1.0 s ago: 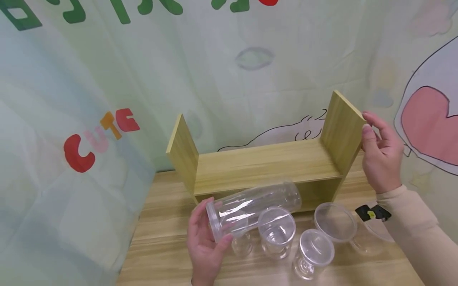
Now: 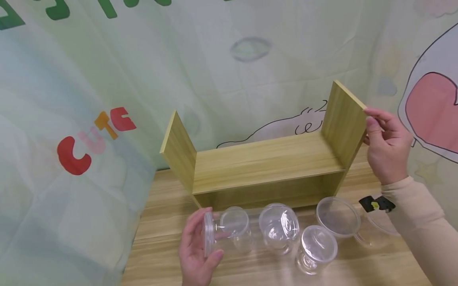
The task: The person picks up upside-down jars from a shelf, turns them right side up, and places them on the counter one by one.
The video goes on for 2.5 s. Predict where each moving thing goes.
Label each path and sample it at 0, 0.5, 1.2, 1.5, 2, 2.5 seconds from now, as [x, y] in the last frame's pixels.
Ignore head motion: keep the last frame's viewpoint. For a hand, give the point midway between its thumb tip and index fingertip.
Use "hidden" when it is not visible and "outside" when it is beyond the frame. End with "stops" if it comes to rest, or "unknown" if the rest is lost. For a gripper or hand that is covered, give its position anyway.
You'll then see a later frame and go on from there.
tall clear plastic jar with lid: [250, 230] [248, 244] [251, 259] [250, 261] [255, 260] hidden
left hand: [207, 226] [213, 237] [234, 252] [245, 259] [258, 259] unknown

